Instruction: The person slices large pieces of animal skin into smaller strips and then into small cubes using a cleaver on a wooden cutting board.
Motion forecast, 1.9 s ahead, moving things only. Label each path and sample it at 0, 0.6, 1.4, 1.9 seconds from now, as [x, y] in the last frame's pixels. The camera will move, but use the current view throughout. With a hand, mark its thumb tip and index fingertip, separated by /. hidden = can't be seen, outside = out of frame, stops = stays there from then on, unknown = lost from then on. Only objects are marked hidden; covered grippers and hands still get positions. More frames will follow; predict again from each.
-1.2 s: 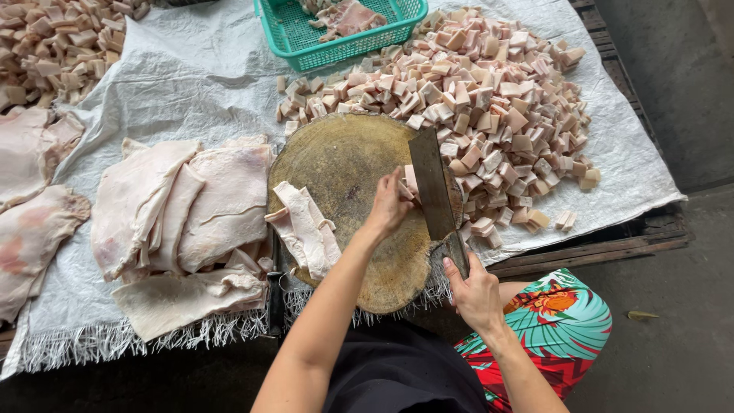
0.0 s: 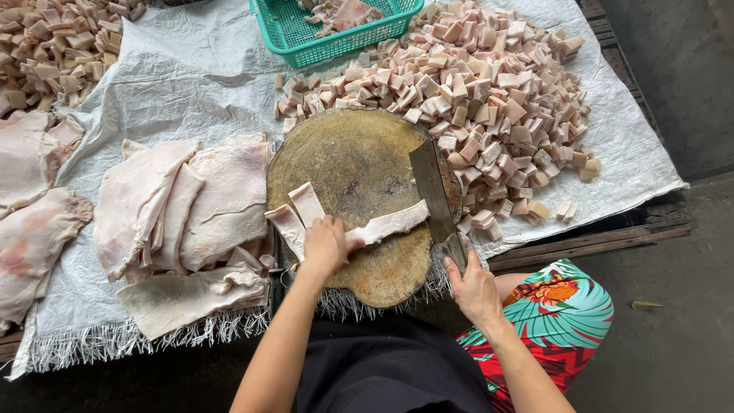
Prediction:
steel cleaver: [434, 197] [416, 164] [403, 178] [418, 180]
left hand: [360, 242]/[339, 235] [351, 233]/[344, 235] [359, 228]/[357, 234] [370, 218]/[369, 226]
right hand: [447, 258]/[462, 257] [436, 250]/[449, 241] [423, 254]/[437, 249] [436, 239]/[448, 237]

